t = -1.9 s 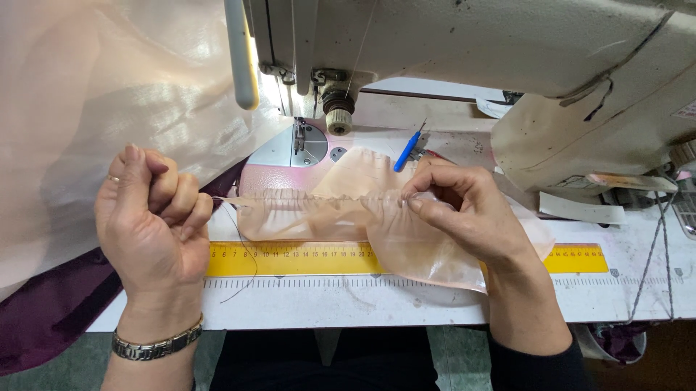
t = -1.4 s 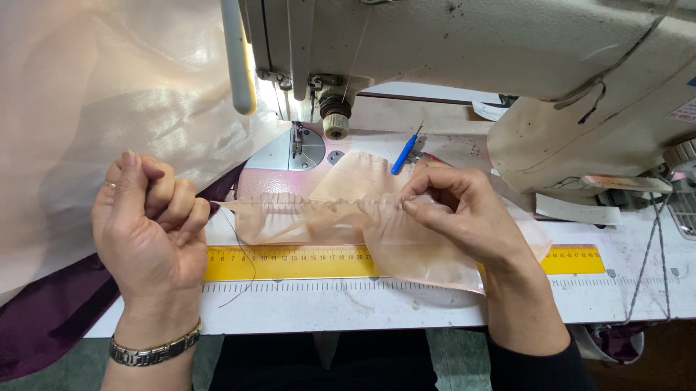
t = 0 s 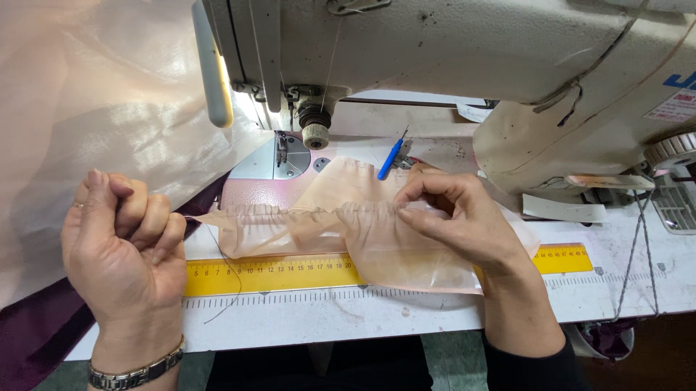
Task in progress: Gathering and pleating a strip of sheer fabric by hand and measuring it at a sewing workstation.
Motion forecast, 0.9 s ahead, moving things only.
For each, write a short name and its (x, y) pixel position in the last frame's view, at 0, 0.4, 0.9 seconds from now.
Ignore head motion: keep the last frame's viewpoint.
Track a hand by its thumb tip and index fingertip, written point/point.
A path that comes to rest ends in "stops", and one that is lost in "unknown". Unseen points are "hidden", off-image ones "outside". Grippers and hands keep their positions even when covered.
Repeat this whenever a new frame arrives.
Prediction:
left hand: (96, 171)/(126, 195) (94, 171)/(123, 195) (102, 159)/(117, 181)
right hand: (400, 211)/(395, 212) (404, 217)/(400, 214) (470, 245)/(458, 219)

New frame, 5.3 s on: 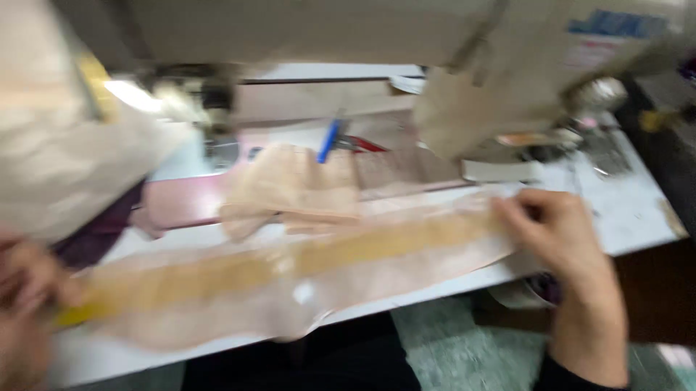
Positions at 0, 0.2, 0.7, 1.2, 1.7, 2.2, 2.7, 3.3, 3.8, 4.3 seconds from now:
sheer pale pink fabric strip: (299, 272) (291, 266) (291, 273) (292, 268) (298, 269) (307, 264) (328, 254) (335, 254) stops
left hand: outside/(35, 236) (29, 182)/(58, 202) (7, 170)/(43, 191) outside/(26, 189) outside/(19, 189) outside/(4, 196) outside/(1, 199) outside/(4, 204) outside/(8, 204) outside
right hand: (498, 203)/(510, 227) (482, 179)/(494, 173) (120, 240)/(103, 220) (125, 228)/(134, 237) (137, 222)/(143, 235) (166, 223)/(174, 240) (183, 228)/(180, 235) (196, 227)/(198, 238) (196, 228)/(196, 228) (202, 226)/(200, 233)

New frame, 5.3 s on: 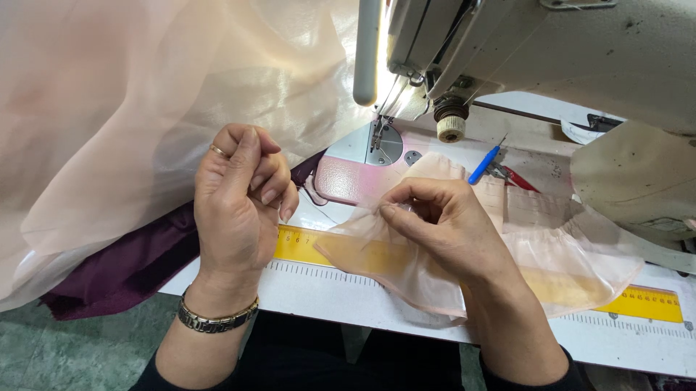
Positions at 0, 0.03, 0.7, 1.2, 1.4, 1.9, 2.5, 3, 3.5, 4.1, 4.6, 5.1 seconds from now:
sheer pale pink fabric strip: (527, 272) (527, 272) (529, 270) (528, 271) (529, 270) (534, 273) (533, 272) (532, 270) (532, 270) (535, 269) (536, 264) (547, 259)
left hand: (254, 133)/(266, 155) (254, 134)/(265, 155) (254, 135)/(269, 158) (251, 134)/(265, 158) (250, 134)/(264, 158) (254, 135)/(268, 156) (373, 209)/(374, 187) (365, 205)/(358, 211) (366, 205)/(359, 214) (348, 180)/(360, 192) (358, 192)/(333, 205) (357, 191)/(303, 214)
right hand: (383, 210)/(379, 217) (384, 210)/(380, 218) (384, 210)/(380, 215) (388, 212)/(382, 217) (385, 212)/(381, 218) (393, 209)/(379, 206) (385, 210)/(381, 214) (382, 212)/(377, 218) (382, 212)/(376, 221) (389, 210)/(379, 214) (398, 213)/(390, 219) (406, 211)/(403, 220)

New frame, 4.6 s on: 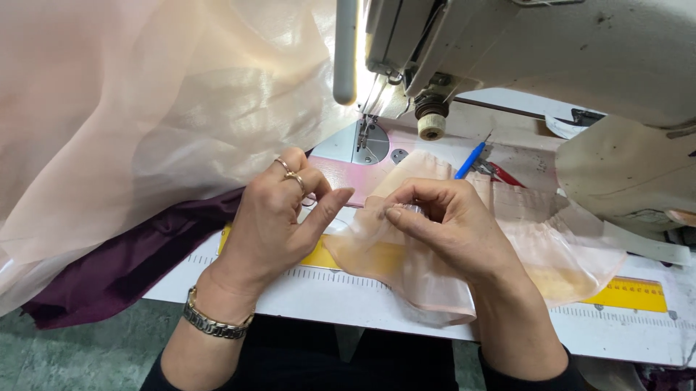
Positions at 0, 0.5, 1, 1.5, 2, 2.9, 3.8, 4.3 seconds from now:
sheer pale pink fabric strip: (524, 258) (535, 254) (539, 254) (538, 252) (540, 253) (538, 254) stops
left hand: (346, 191)/(322, 205) (345, 190)/(291, 215) (337, 183)/(284, 218) (336, 183)/(282, 219) (330, 179)/(279, 216) (325, 177)/(276, 214) (323, 178)/(276, 217) (324, 180)/(274, 220)
right hand: (387, 211)/(380, 217) (396, 209)/(393, 218) (394, 213)/(395, 222) (394, 213)/(395, 221) (400, 212)/(400, 218) (389, 212)/(388, 211) (392, 214)/(389, 213) (390, 212)/(386, 217)

